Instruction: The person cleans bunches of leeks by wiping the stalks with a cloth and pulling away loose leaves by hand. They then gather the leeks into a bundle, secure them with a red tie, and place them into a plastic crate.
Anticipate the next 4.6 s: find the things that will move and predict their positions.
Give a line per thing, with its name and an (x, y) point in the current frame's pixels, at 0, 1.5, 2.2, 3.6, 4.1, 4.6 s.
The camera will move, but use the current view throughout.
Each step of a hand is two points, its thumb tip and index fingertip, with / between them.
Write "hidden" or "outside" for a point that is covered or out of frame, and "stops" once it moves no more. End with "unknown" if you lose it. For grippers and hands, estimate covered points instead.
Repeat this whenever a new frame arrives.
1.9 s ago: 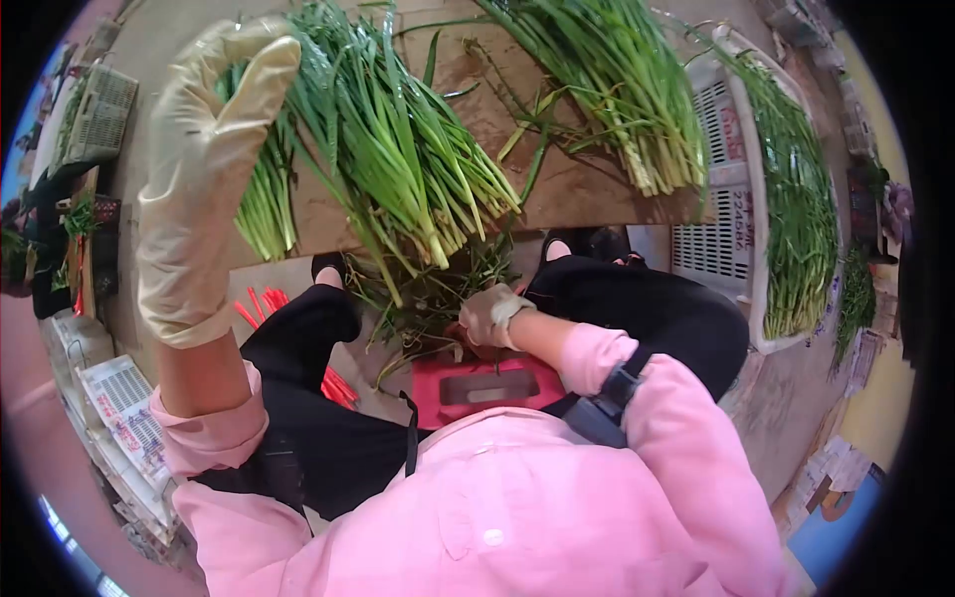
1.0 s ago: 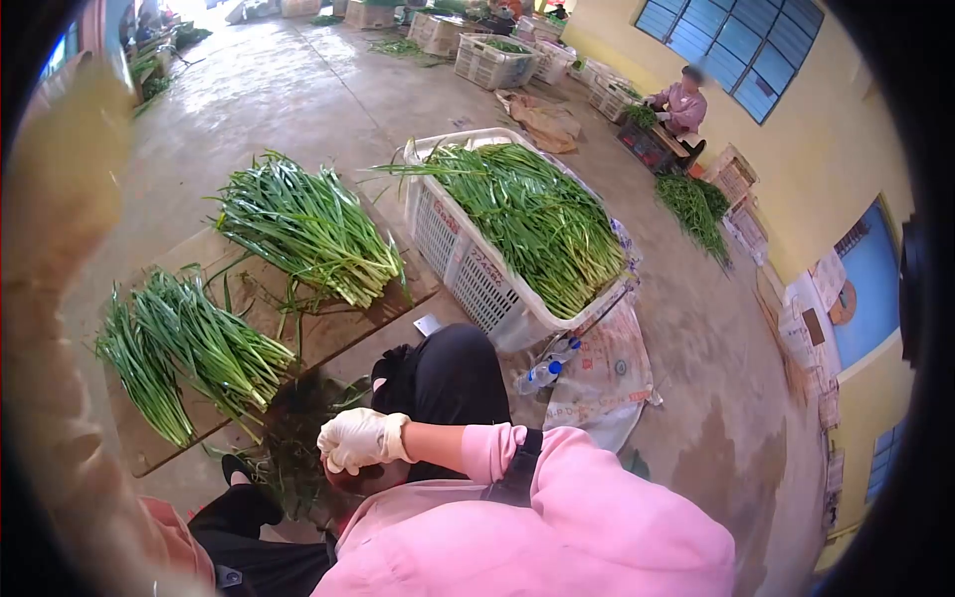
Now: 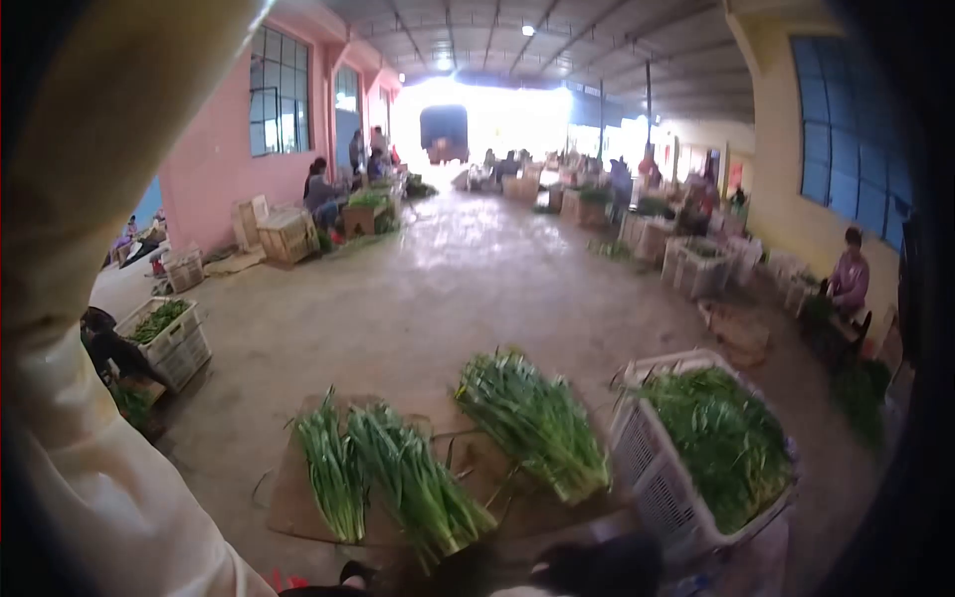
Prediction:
brown cloth: hidden (461, 577) (523, 546) (529, 512) (481, 505) (474, 512)
left hand: (511, 536)/(474, 427) (454, 592)/(459, 586) (401, 536)/(408, 537) (434, 482)/(443, 458) (430, 480)/(431, 456) (428, 480)/(431, 456)
right hand: outside (475, 570)/(468, 560) (519, 552)/(522, 511) (531, 516)/(513, 497) (470, 538)/(449, 532) (446, 541)/(434, 526)

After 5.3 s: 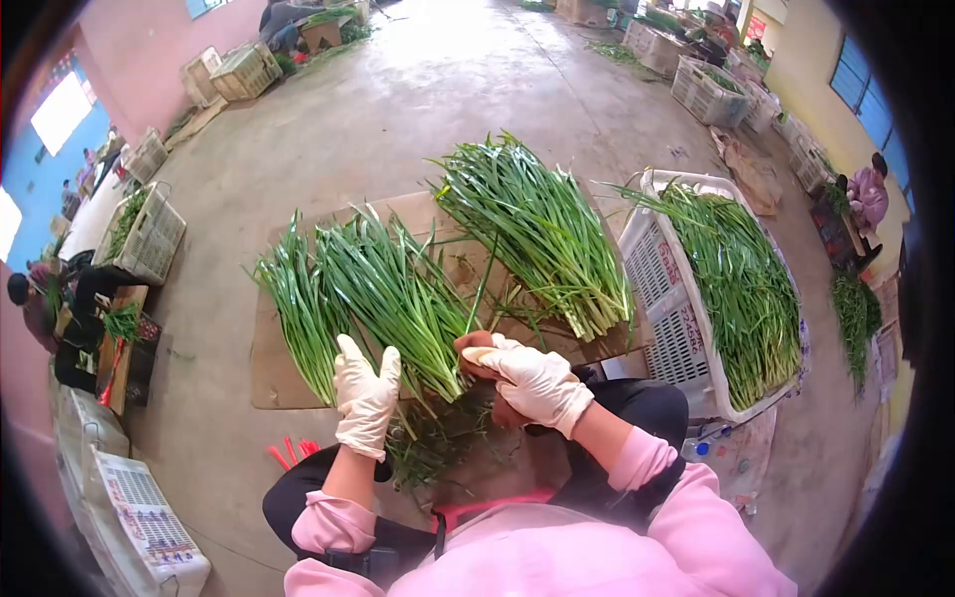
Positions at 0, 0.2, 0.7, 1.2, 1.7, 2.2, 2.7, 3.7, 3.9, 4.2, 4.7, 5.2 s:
brown cloth: (489, 373) (504, 384) (508, 381) (527, 373) (562, 410) (513, 349) (500, 332) (532, 408) (564, 416) (492, 322) (535, 392) (540, 416)
large bunch of leeks: (400, 301) (406, 301) (411, 280) (419, 275) (431, 287) (414, 273) (405, 284) (413, 288) stops
left hand: (393, 352)/(340, 337) (418, 338)/(345, 335) (481, 311)/(395, 282) (443, 297)/(401, 272) (367, 312)/(348, 287) (450, 315)/(463, 284) (430, 321)/(447, 292) (437, 309)/(447, 279) (457, 323)/(458, 305) (433, 337)/(434, 316) (425, 338)/(445, 311) (426, 330)/(442, 309)
right hand: (500, 383)/(470, 357) (535, 401)/(506, 380) (561, 390)/(540, 361) (567, 377)/(544, 345) (587, 381)/(572, 349) (455, 363)/(439, 347) (473, 355)/(440, 338) (518, 427)/(497, 418) (552, 394)/(528, 369) (490, 346)/(457, 319) (527, 394)/(500, 386) (524, 432)/(503, 425)

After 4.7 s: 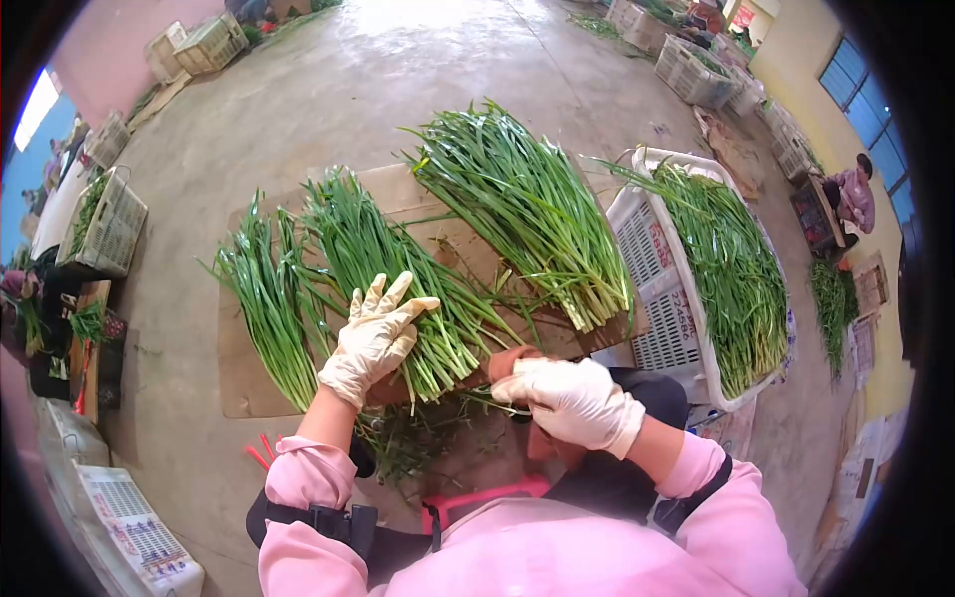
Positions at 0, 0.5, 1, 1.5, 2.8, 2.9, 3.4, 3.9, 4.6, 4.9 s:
brown cloth: (522, 381) (529, 403) (498, 330) (491, 322) (517, 454) stops
left hand: (408, 334)/(430, 303) (410, 326)/(427, 301) (456, 305)/(471, 272) (452, 305)/(459, 274) (381, 380)/(380, 388) (378, 378)/(383, 384) (547, 485)/(549, 473) (635, 495)/(623, 481) (644, 487)/(623, 484) (638, 483)/(618, 476)
right hand: (531, 401)/(500, 394) (524, 436)/(500, 429) (507, 386)/(486, 347) (500, 367)/(480, 341) (462, 351)/(462, 359) (459, 355)/(466, 354) (484, 275)/(495, 276) (499, 262)/(507, 263) (547, 256)/(550, 256) (491, 292)/(497, 290)

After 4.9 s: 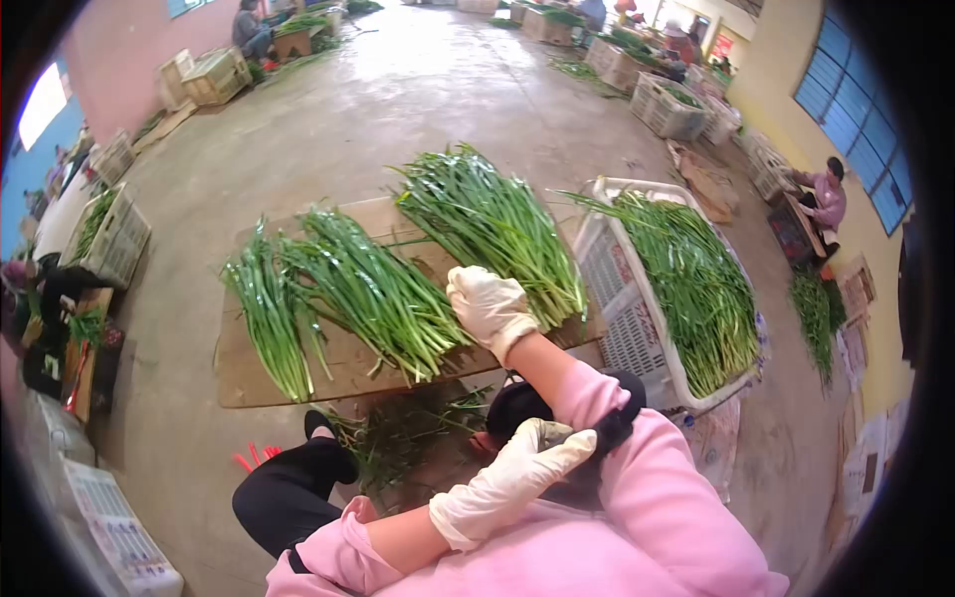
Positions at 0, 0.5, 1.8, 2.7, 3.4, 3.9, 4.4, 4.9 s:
small handful of leeks: hidden hidden hidden (262, 327) (325, 328) stops
left hand: (582, 434)/(568, 438) (342, 357)/(356, 359) (370, 355)/(394, 360) (292, 335)/(314, 318) (355, 351)/(375, 353) (363, 354)/(368, 358) (359, 345)/(364, 363) (366, 356)/(365, 364)
right hand: (453, 288)/(458, 288) (410, 371)/(436, 365) (418, 326)/(418, 346) (403, 373)/(414, 363) (395, 366)/(394, 395) (413, 353)/(417, 348) (412, 365)/(407, 355) (393, 370)/(397, 378)

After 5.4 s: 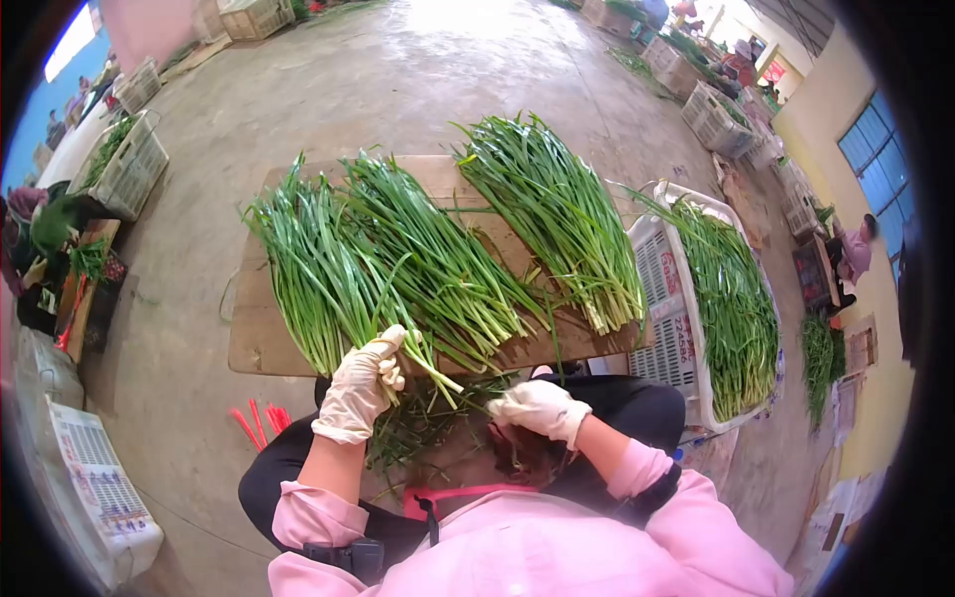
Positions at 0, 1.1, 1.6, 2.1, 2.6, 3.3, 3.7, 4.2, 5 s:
small handful of leeks: (361, 298) (351, 291) (328, 289) (342, 301) (330, 308) (380, 326) (387, 337) (365, 335) (342, 349)
left hand: (394, 330)/(405, 335) (383, 331)/(400, 330) (353, 317)/(374, 304) (386, 354)/(403, 351) (374, 365)/(379, 365) (436, 386)/(449, 373) (434, 386)/(446, 372) (413, 377)/(426, 361) (387, 362)/(396, 351)
right hand: (491, 411)/(501, 426) (440, 377)/(467, 386) (468, 406)/(466, 386) (469, 378)/(464, 373) (511, 430)/(521, 421) (453, 430)/(466, 433) (475, 400)/(489, 412) (507, 468)/(517, 454) (445, 441)/(449, 431)

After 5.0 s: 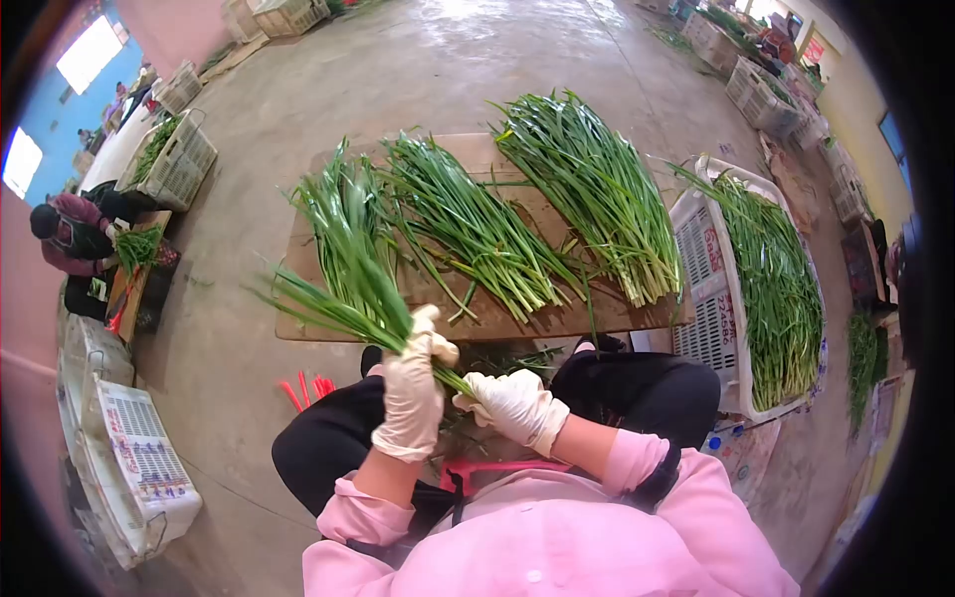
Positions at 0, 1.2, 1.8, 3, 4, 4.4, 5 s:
large bunch of leeks: (470, 224) (470, 224) (470, 224) (471, 227) (469, 232) (454, 280) (600, 87)
small handful of leeks: (376, 310) (280, 255) (335, 235) hidden hidden hidden hidden
left hand: (417, 321)/(427, 313) (314, 260)/(317, 266) (337, 256)/(306, 251) (349, 265)/(308, 259) (494, 257)/(499, 261) (473, 298)/(485, 281) (531, 278)/(498, 163)
right hand: (473, 405)/(478, 395) (428, 340)/(436, 337) (450, 280)/(458, 289) (535, 271)/(550, 250) (537, 313)/(540, 258) (526, 316)/(536, 245) (522, 147)/(499, 140)

